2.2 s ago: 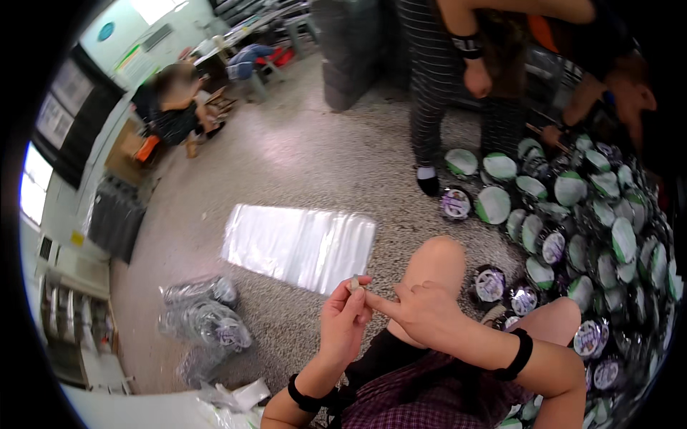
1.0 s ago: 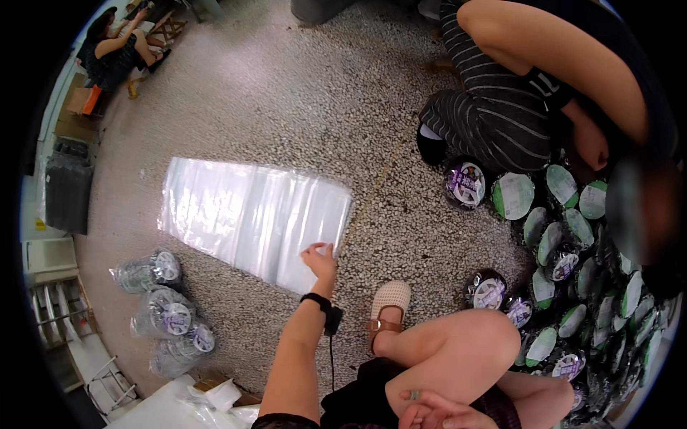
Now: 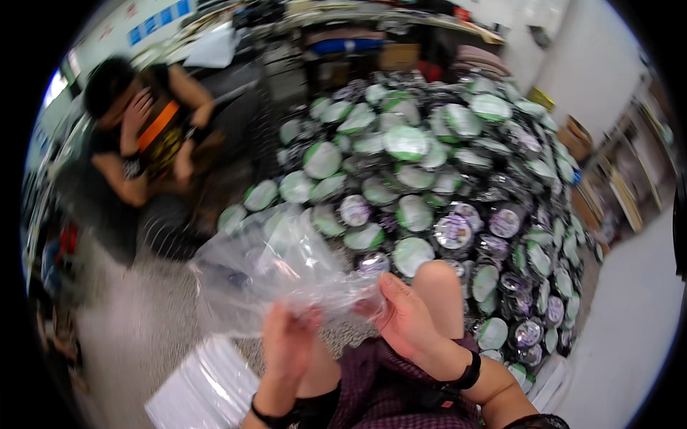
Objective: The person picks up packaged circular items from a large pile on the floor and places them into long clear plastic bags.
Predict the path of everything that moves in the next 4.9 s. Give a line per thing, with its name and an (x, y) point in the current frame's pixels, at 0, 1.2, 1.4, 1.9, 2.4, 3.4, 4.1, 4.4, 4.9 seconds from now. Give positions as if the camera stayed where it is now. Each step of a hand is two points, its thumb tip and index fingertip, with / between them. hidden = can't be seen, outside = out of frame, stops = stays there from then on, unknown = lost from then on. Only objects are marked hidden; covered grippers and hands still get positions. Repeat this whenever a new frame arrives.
long clear plastic bag: (281, 273) (322, 297) (324, 301) (329, 302) (379, 316) (397, 349) (429, 367) (407, 353) (372, 347)
stack of round green-label seaweed packs: hidden (471, 332) (443, 343) (426, 338) (474, 330) (388, 323) (371, 359) (407, 339) (377, 305)
left hand: (280, 307)/(289, 300) (281, 312)/(277, 306) (282, 316)/(285, 311) (295, 313)/(300, 315) (353, 330)/(358, 324) (372, 325)/(383, 312) (475, 406)/(481, 399) (379, 376)/(385, 361) (327, 362)/(327, 351)
right hand: (383, 282)/(369, 285) (475, 339)/(468, 341) (451, 352)/(456, 341) (437, 342)/(438, 345) (491, 333)/(497, 323) (397, 343)/(388, 326) (381, 353)/(380, 335) (482, 331)/(477, 318) (455, 287)/(454, 266)

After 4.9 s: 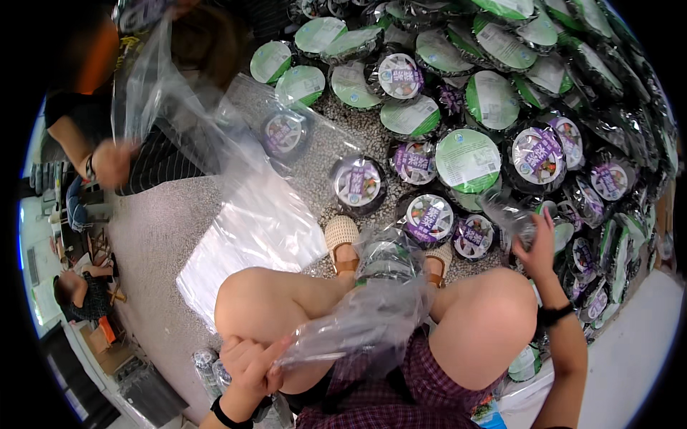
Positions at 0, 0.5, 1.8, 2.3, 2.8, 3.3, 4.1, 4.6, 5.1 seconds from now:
long clear plastic bag: (370, 311) (374, 292) (279, 295) (260, 310) (361, 320) (429, 330) (372, 245) (387, 255) (376, 258)
stack of round green-label seaweed packs: (386, 268) (382, 242) (404, 255) (409, 252) (409, 330) (414, 296) (372, 248) (387, 260) (376, 261)
stack of round green-label seaweed packs: (508, 218) (436, 157) (483, 254) (529, 236) (597, 317) (647, 254) (610, 246) (630, 254) (634, 243)
left hand: (279, 360)/(284, 342) (313, 336)/(309, 326) (222, 327)/(226, 316) (213, 312)/(220, 299) (263, 309)/(270, 301) (374, 377)/(380, 370) (450, 428)/(460, 419) (488, 428)/(493, 409) (478, 401)/(478, 384)
right hand: (517, 239)/(528, 209) (450, 176)/(461, 151) (494, 273)/(487, 260) (527, 271)/(519, 246) (589, 341)/(583, 317) (640, 301)/(641, 280) (629, 253)/(624, 223) (630, 297)/(625, 269) (635, 291)/(630, 264)

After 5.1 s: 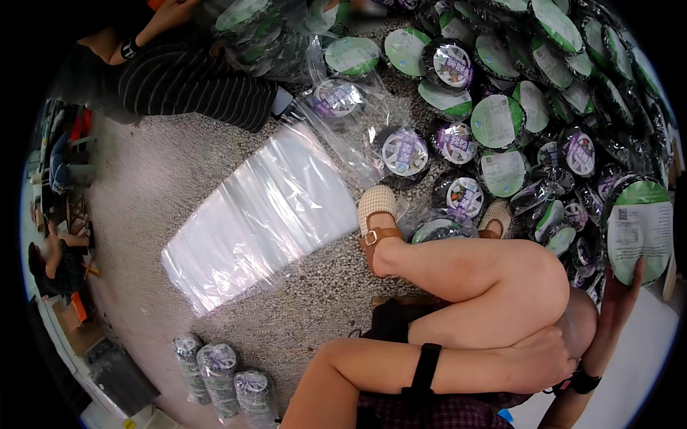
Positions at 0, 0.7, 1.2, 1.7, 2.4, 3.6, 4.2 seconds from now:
long clear plastic bag: (440, 227) (536, 280) (441, 221) (467, 237) (509, 286) (499, 342) (515, 255)
stack of round green-label seaweed packs: (440, 231) (437, 217) (429, 215) (437, 222) (506, 251) hidden hidden
stack of round green-label seaweed packs: (639, 231) (436, 149) (389, 170) (409, 194) (500, 102) (514, 324) (518, 258)
left hand: (544, 357)/(539, 343) (539, 370)/(543, 356) (525, 378)/(540, 355) (508, 376)/(519, 354) (478, 365)/(479, 344) (426, 383)/(450, 332) (472, 278)/(454, 261)
right hand: (642, 264)/(635, 247) (467, 148)/(460, 145) (405, 174)/(426, 156) (428, 202)/(431, 169) (537, 124)/(513, 114) (594, 272)/(602, 241) (504, 136)/(507, 140)

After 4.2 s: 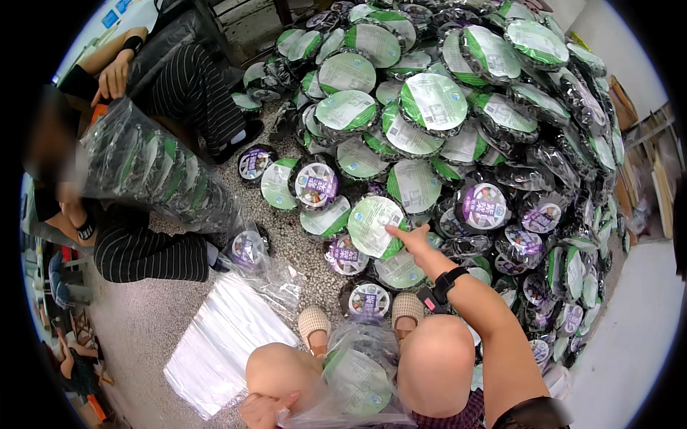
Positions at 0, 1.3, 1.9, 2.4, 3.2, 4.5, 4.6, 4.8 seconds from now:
long clear plastic bag: (354, 381) outside (382, 392) (377, 390) outside outside outside outside
stack of round green-label seaweed packs: (377, 226) (357, 422) (368, 423) (362, 399) outside hidden hidden hidden
stack of round green-label seaweed packs: (564, 261) (564, 261) (568, 260) (500, 300) outside outside outside outside
left hand: (286, 411)/(290, 395) outside (370, 424)/(379, 414) (356, 386)/(360, 372) outside unknown
right hand: (387, 231)/(400, 227) (375, 422)/(384, 393) (572, 271)/(550, 269) (506, 316)/(499, 310) outside outside outside outside

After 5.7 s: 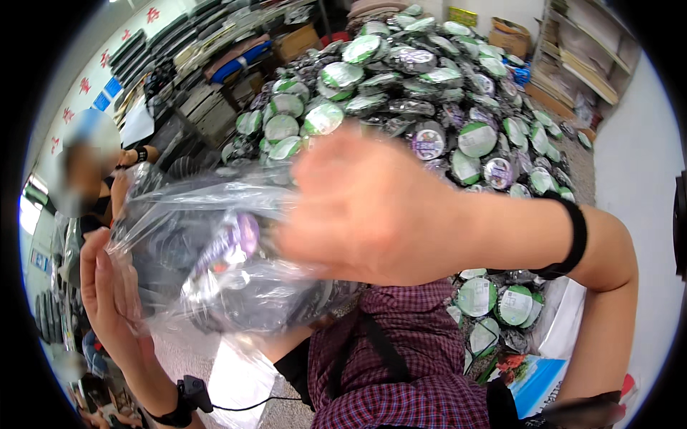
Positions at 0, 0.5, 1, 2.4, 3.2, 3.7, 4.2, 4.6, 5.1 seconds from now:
long clear plastic bag: (220, 257) (328, 297) (322, 235) (316, 237) (226, 221) (210, 269) (267, 270) (268, 243) (258, 234)
stack of round green-label seaweed packs: (236, 273) (334, 318) (323, 247) (319, 246) hidden hidden hidden hidden hidden
stack of round purple-label seaweed packs: hidden hidden (412, 196) (427, 140) (263, 211) (248, 249) (291, 248) (265, 217) (247, 226)
left hand: (95, 259)/(94, 236) (304, 308)/(320, 289) (307, 258)/(319, 241) (297, 253)/(306, 244) (159, 261)/(181, 245) (160, 300)/(176, 275) (249, 248)/(236, 206) (235, 261)/(232, 225) (226, 274)/(227, 235)
right hand: (305, 275)/(321, 257) (388, 181)/(395, 156) (423, 190)/(425, 189) (440, 140)/(434, 143) (300, 173)/(262, 157) (300, 202)/(260, 187) (284, 206)/(287, 221) (276, 179)/(256, 183) (347, 206)/(339, 187)

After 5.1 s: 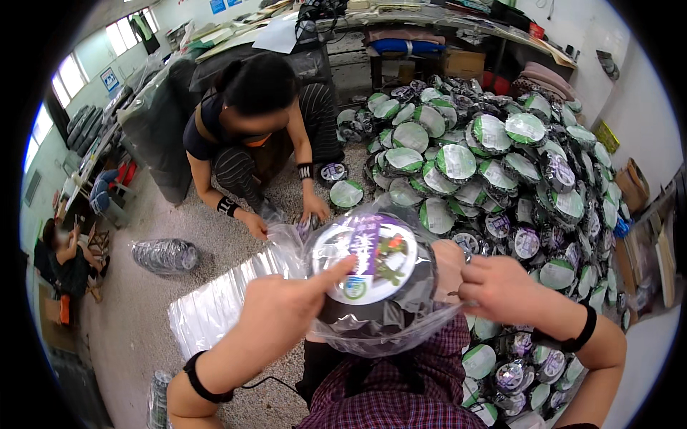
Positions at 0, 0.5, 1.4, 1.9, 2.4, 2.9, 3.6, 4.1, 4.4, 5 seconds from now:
long clear plastic bag: (376, 284) (395, 374) (392, 316) (382, 297) (381, 330) (403, 351) (376, 323) (391, 315) (391, 346) (374, 335)
stack of round purple-label seaweed packs: (370, 268) (393, 369) (383, 315) (392, 303) (386, 340) (404, 356) (375, 332) (393, 327) (391, 353) (374, 349)
left hand: (319, 294)/(346, 264) (248, 298)/(286, 279) (367, 347)/(385, 323) (266, 336)/(252, 297) (333, 254)/(361, 250) (404, 292)/(406, 262) (371, 268)/(373, 262) (364, 340)/(347, 342) (369, 323)/(371, 296) (360, 295)/(357, 276)
right hand: (461, 313)/(468, 296) outside/(521, 404) (447, 365)/(460, 325) (454, 240)/(448, 249) (453, 240)/(430, 258) (377, 287)/(358, 270) (399, 304)/(398, 248) (424, 295)/(446, 286) (374, 314)/(381, 302) (377, 312)/(373, 286)

